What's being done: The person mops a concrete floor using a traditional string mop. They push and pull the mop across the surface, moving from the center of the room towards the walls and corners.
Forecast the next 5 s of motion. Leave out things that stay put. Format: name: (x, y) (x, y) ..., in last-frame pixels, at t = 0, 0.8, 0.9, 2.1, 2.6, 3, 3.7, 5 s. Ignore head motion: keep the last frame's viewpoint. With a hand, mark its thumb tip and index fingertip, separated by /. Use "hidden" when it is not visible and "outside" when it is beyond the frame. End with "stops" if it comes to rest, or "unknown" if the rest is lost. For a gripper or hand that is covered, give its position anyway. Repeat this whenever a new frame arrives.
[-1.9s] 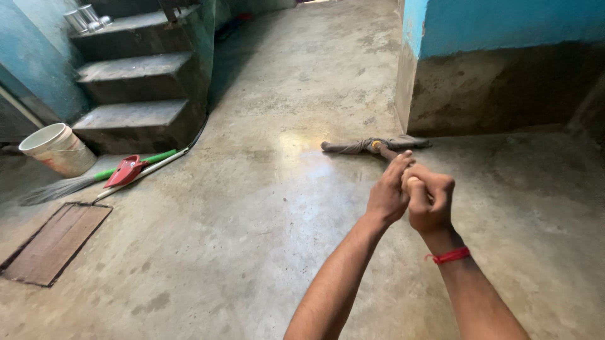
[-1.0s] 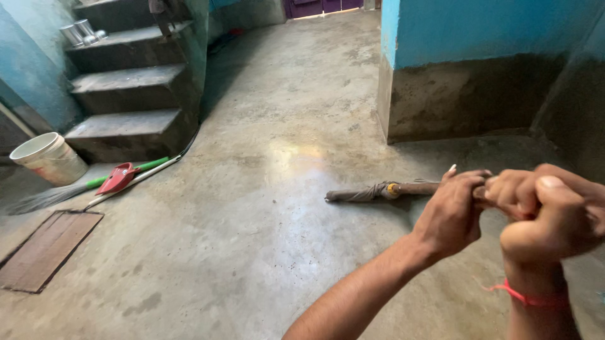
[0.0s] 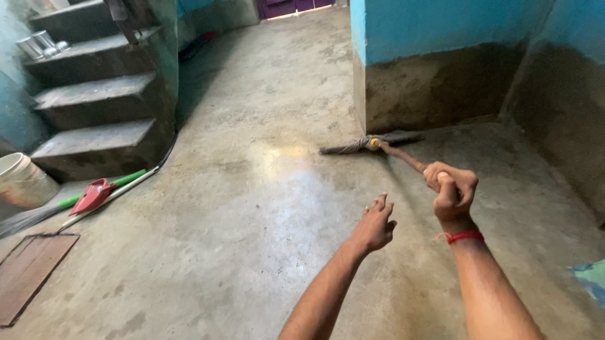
wooden-handled mop with gray cloth head: (386, 147) (430, 155) (426, 152) (495, 161) (473, 130) (482, 120) (543, 164) (503, 117)
left hand: (394, 226)/(392, 203) (500, 172)/(499, 157) (487, 168)/(489, 152) (528, 187)/(545, 160) (487, 169)/(490, 148) (486, 183)/(487, 157) outside (410, 200)/(423, 185)
right hand: (442, 175)/(441, 189) (557, 149)/(547, 184) (538, 143)/(529, 176) outside (510, 153)/(499, 160) (545, 146)/(532, 153) outside (596, 109)/(574, 121)

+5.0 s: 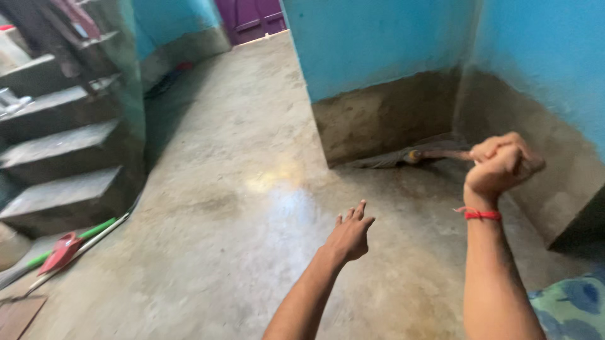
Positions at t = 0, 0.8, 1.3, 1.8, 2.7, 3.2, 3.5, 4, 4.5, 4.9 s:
wooden-handled mop with gray cloth head: (424, 155) (308, 254) (293, 255) (285, 219) (194, 311) (224, 241) (229, 232) (169, 308) (171, 288) (168, 251)
left hand: (359, 239)/(372, 219) (404, 245)/(380, 211) (395, 232)/(370, 203) (320, 316)/(326, 297) (283, 265)/(259, 260) (296, 262)/(281, 232) (265, 316)/(267, 301) (239, 280)/(222, 253) (236, 265)/(226, 251) (242, 302)/(247, 284)
right hand: (507, 144)/(489, 156) (369, 200)/(379, 246) (380, 179)/(390, 219) (349, 228)/(340, 237) (175, 264)/(209, 310) (271, 250)/(269, 265) (276, 251)/(273, 263) (164, 275)/(192, 300) (153, 280)/(182, 305) (202, 250)/(208, 266)

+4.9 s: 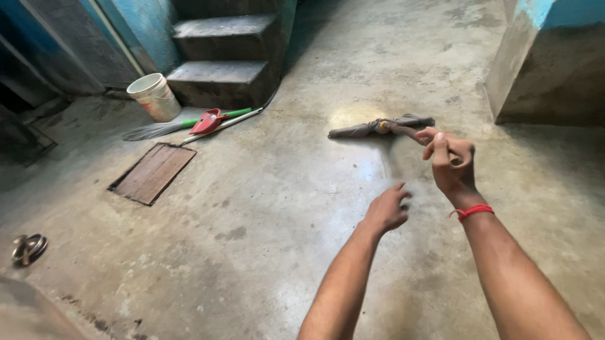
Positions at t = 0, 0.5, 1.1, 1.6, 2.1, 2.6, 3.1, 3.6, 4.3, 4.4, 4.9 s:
wooden-handled mop with gray cloth head: (395, 128) (384, 147) (352, 183) (340, 140) (328, 146) (292, 199) (289, 161) (276, 147) (253, 203) (251, 202) (254, 160)
left hand: (404, 209)/(410, 196) (382, 196)/(377, 168) (408, 159)/(402, 145) (355, 196)/(349, 170) (328, 196)/(316, 166) (344, 157)/(332, 132) (337, 147)/(336, 136) (296, 234)/(294, 232) (313, 178)/(307, 165) (311, 178)/(302, 171) (294, 187)/(282, 163)
right hand: (440, 136)/(427, 156) (410, 150)/(399, 154) (418, 121)/(411, 168) (357, 137)/(347, 148) (329, 156)/(330, 164) (333, 120)/(331, 158) (334, 122)/(331, 149) (317, 168)/(312, 167) (304, 150)/(306, 191) (293, 149)/(300, 194) (288, 166)/(285, 180)

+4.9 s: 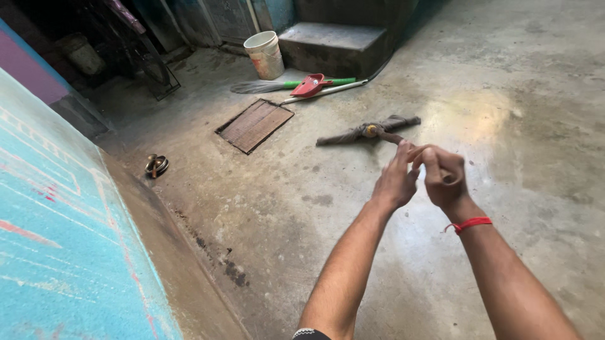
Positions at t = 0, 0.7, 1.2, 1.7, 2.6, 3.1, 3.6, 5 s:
wooden-handled mop with gray cloth head: (382, 135) (388, 149) (423, 192) (403, 137) (434, 179) (542, 207) (477, 166) (420, 172)
left hand: (416, 171)/(407, 143) (428, 180)/(416, 149) (492, 191)/(487, 183) (441, 160)/(431, 140) (490, 193)/(498, 176) (573, 218)/(575, 199) (474, 228)/(475, 195) (489, 173)/(495, 171)
right hand: (428, 148)/(416, 162) (449, 168)/(435, 171) (561, 165)/(518, 211) (440, 151)/(434, 171) (522, 186)/(508, 212) outside (542, 196)/(515, 204) (546, 161)/(513, 197)

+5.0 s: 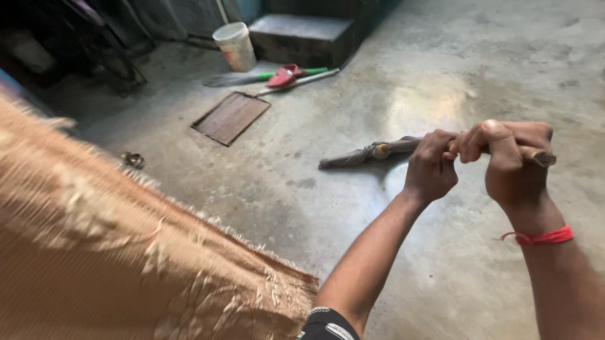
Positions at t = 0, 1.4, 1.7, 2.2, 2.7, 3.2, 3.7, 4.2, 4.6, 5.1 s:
wooden-handled mop with gray cloth head: (393, 147) (471, 200) (439, 168) (471, 190) (546, 246) (501, 175) (509, 176) (567, 229) (577, 206) (552, 158)
left hand: (451, 145)/(456, 143) (560, 211)/(544, 188) (472, 211)/(472, 181) (466, 229)/(471, 196) outside (529, 201)/(536, 182) (451, 232)/(454, 221) outside outside (508, 243)/(517, 227)
right hand: (492, 124)/(470, 158) outside (530, 209)/(513, 227) (558, 228)/(534, 237) outside outside/(583, 229) (576, 216)/(553, 230) outside outside (596, 195)/(572, 204)

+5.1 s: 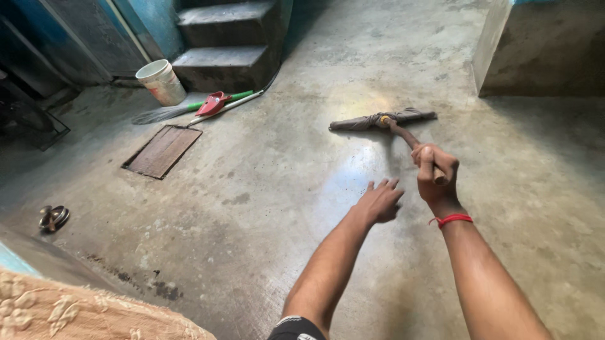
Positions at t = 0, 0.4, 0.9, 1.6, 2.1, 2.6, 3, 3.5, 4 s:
wooden-handled mop with gray cloth head: (393, 126) (405, 147) (428, 191) (436, 136) (435, 138) (457, 184) (472, 178) (451, 144) (439, 132)
left hand: (397, 208)/(402, 192) (403, 201)/(404, 165) (484, 196)/(493, 177) (453, 160)/(457, 134) (432, 195)/(439, 166) (516, 199)/(520, 168) (539, 193)/(528, 173) (478, 164)/(481, 147) (410, 201)/(413, 178)
right hand: (427, 149)/(416, 161) (444, 169)/(433, 184) (557, 168)/(528, 215) (491, 130)/(473, 152) (459, 169)/(451, 169) (541, 153)/(519, 196) (592, 129)/(552, 176) (493, 152)/(478, 172) (459, 159)/(450, 164)

